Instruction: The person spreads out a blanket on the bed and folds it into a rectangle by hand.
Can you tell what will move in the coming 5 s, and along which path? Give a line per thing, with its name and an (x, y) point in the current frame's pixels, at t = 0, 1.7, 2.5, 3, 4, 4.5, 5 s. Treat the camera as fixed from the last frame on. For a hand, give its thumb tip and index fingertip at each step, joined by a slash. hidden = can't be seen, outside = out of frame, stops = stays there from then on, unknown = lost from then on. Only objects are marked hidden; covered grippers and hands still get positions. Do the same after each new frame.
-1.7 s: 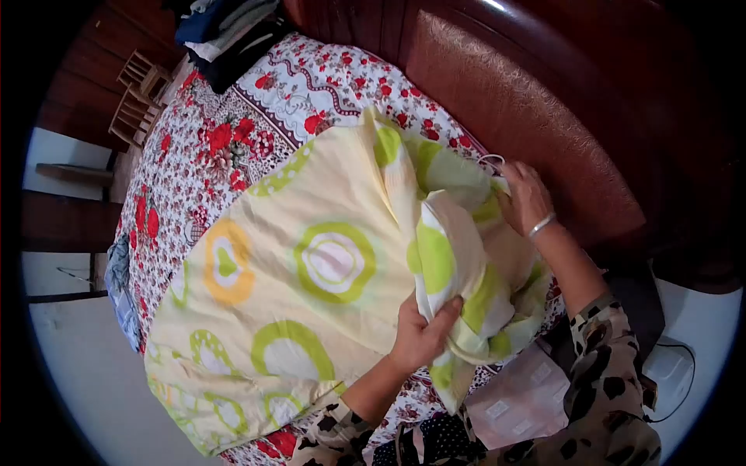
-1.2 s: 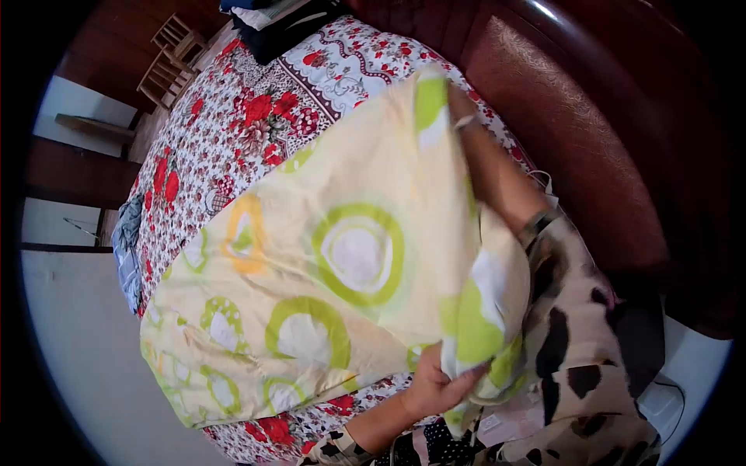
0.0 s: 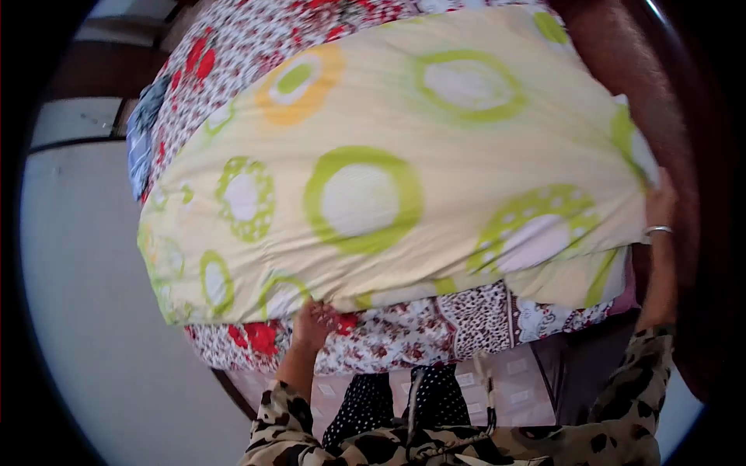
yellow and green patterned blanket: (379, 169) (382, 182) (391, 198) (376, 191) (234, 236) (217, 243) (202, 245)
left hand: (314, 295)/(324, 297) (326, 310)/(323, 302) (471, 301)/(473, 274) (386, 306)/(388, 285) (248, 269)/(261, 255) (263, 284)/(251, 270) (278, 325)/(274, 317)
right hand: (643, 180)/(653, 166) (628, 270)/(629, 267) (677, 190)/(674, 173) (657, 228)/(664, 217) (241, 317)/(233, 307) (297, 97)/(301, 61) (180, 43)/(183, 45)

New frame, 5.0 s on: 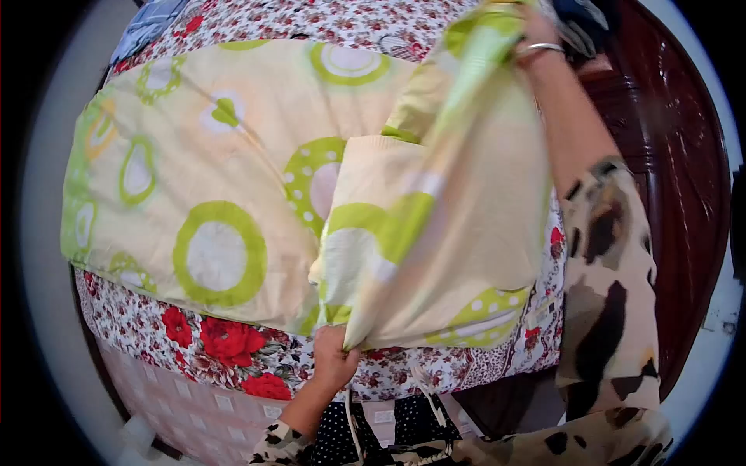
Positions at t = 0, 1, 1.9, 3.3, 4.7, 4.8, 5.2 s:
yellow and green patterned blanket: (315, 192) (312, 180) (312, 176) (427, 241) (451, 224) (431, 221) (385, 226)
left hand: (359, 343)/(357, 332) (345, 267)/(348, 264) (368, 249)/(354, 222) (415, 289)/(394, 273) (517, 257)/(531, 230) (445, 203)/(446, 173) (398, 268)/(370, 239)
right hand: (514, 0)/outside (371, 141)/(379, 130) (372, 103)/(388, 78) (492, 341)/(483, 327) (462, 368)/(458, 366) (467, 367)/(462, 363) (538, 317)/(538, 306)

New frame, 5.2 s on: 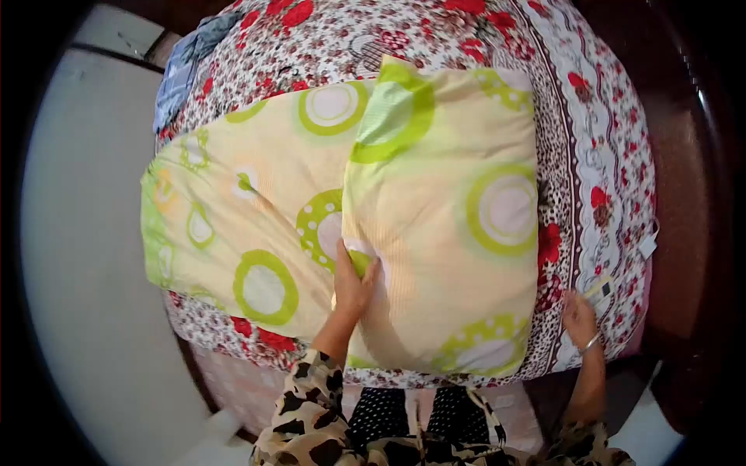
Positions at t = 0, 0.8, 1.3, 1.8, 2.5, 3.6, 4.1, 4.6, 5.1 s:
yellow and green patterned blanket: (356, 221) (303, 206) (283, 223) (297, 253) (297, 257) (302, 238) (291, 235) (289, 225) (275, 173)
left hand: (374, 259)/(343, 235) (368, 272)/(368, 266) (338, 272)/(323, 249) (333, 337)/(319, 318) (372, 356)/(360, 329) (367, 280)/(345, 253) (360, 303)/(342, 276) (320, 388)/(322, 385) (226, 412)/(228, 409)
right hand: (569, 307)/(568, 292) (360, 62)/(372, 58) (357, 148)/(352, 107) (367, 186)/(360, 149) (419, 321)/(420, 286) (441, 245)/(459, 201) (530, 261)/(522, 257) (503, 264)/(516, 243) (344, 390)/(348, 384)

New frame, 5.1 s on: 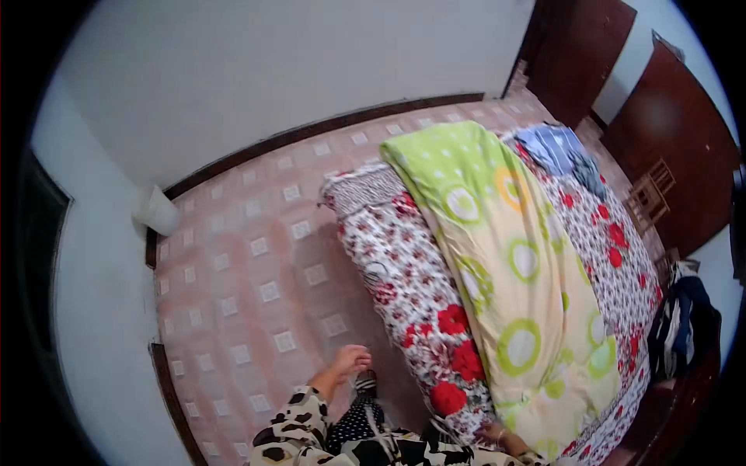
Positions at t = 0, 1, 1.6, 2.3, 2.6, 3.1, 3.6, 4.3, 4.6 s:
yellow and green patterned blanket: (519, 280) (519, 280) (519, 280) (519, 280) (470, 169) (469, 161) (477, 128) (473, 166) (467, 168)
left hand: (363, 347)/(366, 347) (297, 189)/(299, 192) (327, 132)/(327, 135) (374, 131)/(372, 137) (392, 142)/(392, 148) (438, 118)/(437, 119) (477, 99)/(479, 103) (467, 116)/(467, 123) (456, 124)/(454, 136)
right hand: (475, 432)/(476, 430) (411, 225)/(411, 228) (382, 198)/(381, 200) (361, 152)/(361, 156) (381, 144)/(379, 153) (390, 132)/(391, 137) (402, 125)/(399, 131) (388, 136)/(388, 143) (391, 125)/(394, 133)

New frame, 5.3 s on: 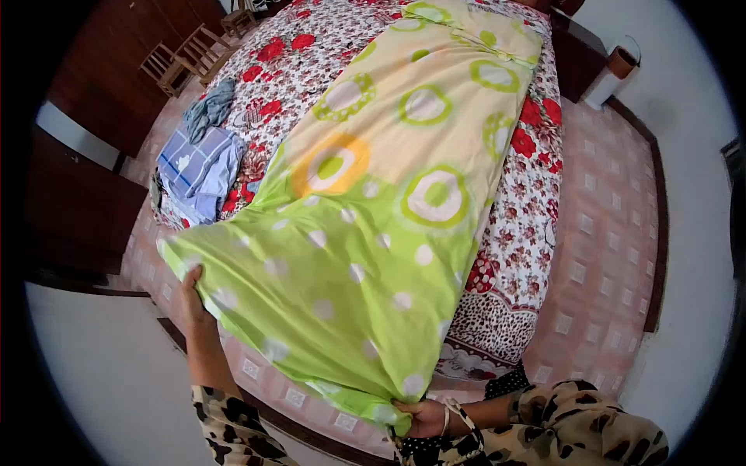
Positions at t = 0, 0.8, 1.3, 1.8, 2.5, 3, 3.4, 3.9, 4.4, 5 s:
yellow and green patterned blanket: (379, 204) (459, 101) (440, 123) (444, 97) (433, 88) (398, 131) (400, 139) (397, 137) (391, 131) (406, 131)
left hand: (198, 265)/(207, 253) (474, 213)/(452, 195) (469, 241)/(448, 228) (446, 222)/(437, 226) (427, 226)/(431, 226) (411, 248)/(422, 245) (407, 247)/(420, 246) (408, 250)/(423, 252) (426, 187)/(403, 196) (426, 199)/(404, 203)
right hand: (397, 400)/(381, 403) (532, 173)/(528, 177) (527, 154)/(529, 151) (490, 147)/(482, 135) (457, 94)/(459, 97) (343, 78)/(339, 77) (346, 82)/(349, 74) (351, 141)/(330, 129) (350, 136)/(325, 125) (438, 149)/(406, 147)

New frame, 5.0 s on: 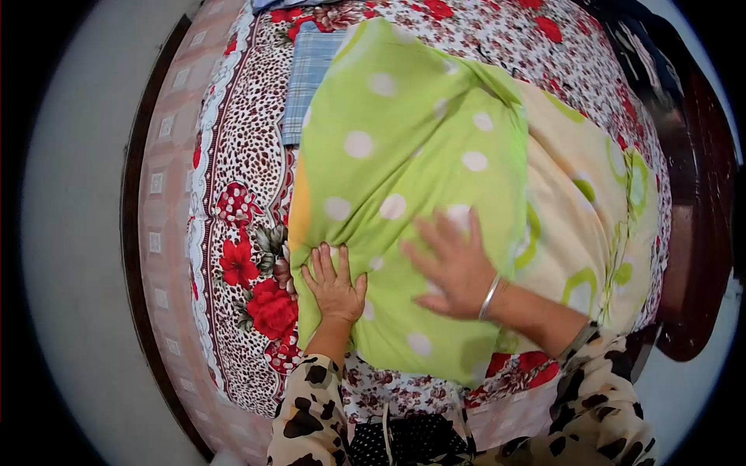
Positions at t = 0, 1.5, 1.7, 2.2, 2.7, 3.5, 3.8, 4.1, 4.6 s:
yellow and green patterned blanket: (460, 210) (632, 257) (619, 246) (609, 246) (617, 243) (600, 248) (592, 248) (610, 244) (609, 251)
left hand: (362, 274)/(342, 245) (636, 312)/(641, 279) (609, 300)/(610, 272) (599, 301)/(604, 273) (593, 308)/(596, 282) (566, 360)/(573, 339) (619, 331)/(613, 325) (624, 332)/(629, 307) (622, 331)/(633, 309)
right hand: (426, 292)/(408, 238) (600, 303)/(583, 295) (608, 311)/(595, 305) (578, 328)/(574, 313) (624, 234)/(640, 209) (602, 336)/(607, 319) (647, 296)/(651, 291) (646, 275)/(643, 274) (645, 254)/(641, 248)

